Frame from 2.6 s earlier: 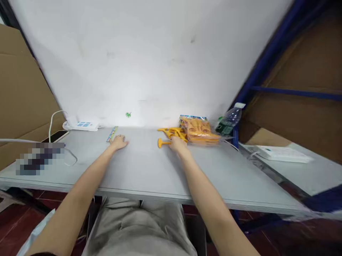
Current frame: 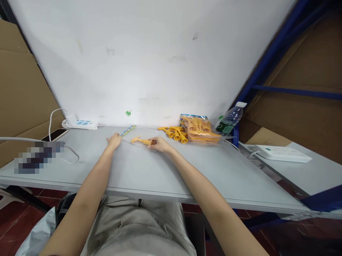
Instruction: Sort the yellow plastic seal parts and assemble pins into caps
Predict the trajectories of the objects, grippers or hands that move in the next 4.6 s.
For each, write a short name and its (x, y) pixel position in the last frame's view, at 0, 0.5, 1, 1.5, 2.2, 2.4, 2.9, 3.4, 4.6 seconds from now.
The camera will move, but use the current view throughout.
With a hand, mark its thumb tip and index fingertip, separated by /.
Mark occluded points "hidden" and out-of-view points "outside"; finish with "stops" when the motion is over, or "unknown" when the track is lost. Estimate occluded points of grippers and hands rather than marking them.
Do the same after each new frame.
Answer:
yellow plastic part: (143, 142) (138, 142) (133, 143) (128, 141) (125, 141) (125, 142) (124, 141) (132, 146) (134, 146)
yellow plastic part: (167, 131) (167, 131) (167, 131) (167, 131) (163, 132) (161, 132) (149, 138) (140, 140) (132, 135)
left hand: (118, 136)/(120, 135) (118, 136)/(123, 136) (128, 137)/(132, 136) (123, 137)/(125, 136) (120, 137)/(121, 134) (120, 137)/(122, 136) (119, 137)/(121, 136) (130, 140)/(133, 137) (131, 139)/(133, 137)

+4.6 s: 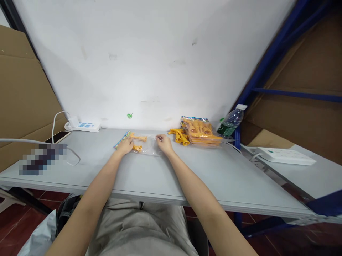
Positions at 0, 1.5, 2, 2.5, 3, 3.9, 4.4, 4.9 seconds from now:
yellow plastic part: (178, 138) (159, 139) (159, 140) (159, 137) (155, 142) (152, 140) (152, 142) (149, 142)
left hand: (132, 142)/(134, 139) (131, 141)/(133, 139) (128, 141)/(130, 138) (126, 140)/(127, 136) (125, 142)/(128, 137) (133, 145)/(136, 139) (133, 145)/(136, 139) (133, 143)/(134, 137)
right hand: (158, 139)/(155, 137) (157, 143)/(154, 141) (161, 143)/(156, 139) (160, 140)/(156, 137) (158, 145)/(155, 143) (158, 143)/(157, 145) (157, 144)/(157, 146) (153, 144)/(154, 146)

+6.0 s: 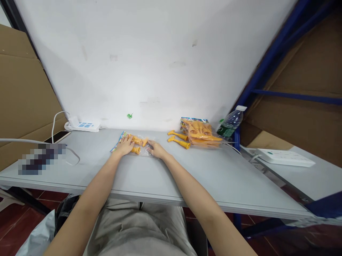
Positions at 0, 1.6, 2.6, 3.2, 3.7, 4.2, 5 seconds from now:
yellow plastic part: (180, 142) (165, 134) (142, 145) (139, 144) hidden hidden hidden
yellow plastic part: (178, 135) (178, 135) (178, 135) (178, 135) (175, 134) (171, 140) (154, 140)
right hand: (147, 149)/(144, 142) (165, 132)/(166, 125) (149, 145)/(150, 144) (145, 145)/(145, 143) (176, 139)/(175, 136) (174, 143)/(171, 140) (160, 135)/(161, 135)

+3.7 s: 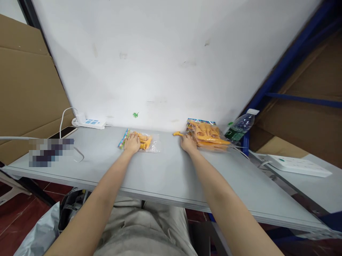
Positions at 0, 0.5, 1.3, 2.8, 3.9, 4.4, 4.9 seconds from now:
clear plastic bag with colorful header: (141, 142) (141, 141) (141, 141) (144, 145) (145, 146) (140, 143) (150, 145)
yellow plastic part: (181, 134) (178, 141) (161, 140) (152, 145) (150, 145) hidden hidden
right hand: (182, 140)/(181, 136) (180, 143)/(177, 140) (166, 135)/(167, 135) (155, 144)/(155, 146) (154, 149)/(159, 154) (151, 143)/(152, 148) (167, 139)/(166, 142)

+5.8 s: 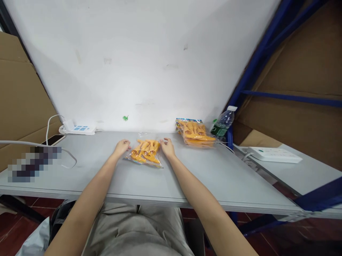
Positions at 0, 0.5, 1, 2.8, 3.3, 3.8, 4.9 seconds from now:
clear plastic bag with colorful header: (145, 151) (145, 153) (144, 155) hidden hidden hidden (203, 127)
left hand: (129, 143)/(131, 143) (139, 136)/(138, 139) (134, 138)/(133, 138) (111, 137)/(115, 135) (108, 145)/(112, 142) (109, 146)/(113, 143) (75, 145)/(65, 141)

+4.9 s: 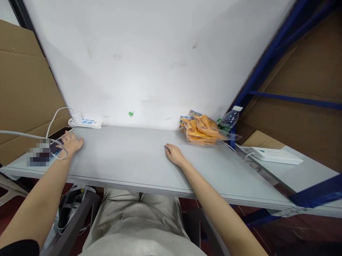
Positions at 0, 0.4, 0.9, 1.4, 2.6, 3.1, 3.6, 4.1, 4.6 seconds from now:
clear plastic bag with colorful header: (207, 126) (207, 126) (207, 126) (207, 126) hidden (202, 112) (143, 122) (138, 141) (147, 138)
left hand: (84, 137)/(75, 133) (90, 137)/(85, 131) (131, 144)/(132, 141) (131, 145)/(132, 141) (131, 145)/(132, 141) (131, 145)/(133, 141) (131, 141)/(126, 133) (130, 144)/(132, 136) (138, 145)/(140, 146)

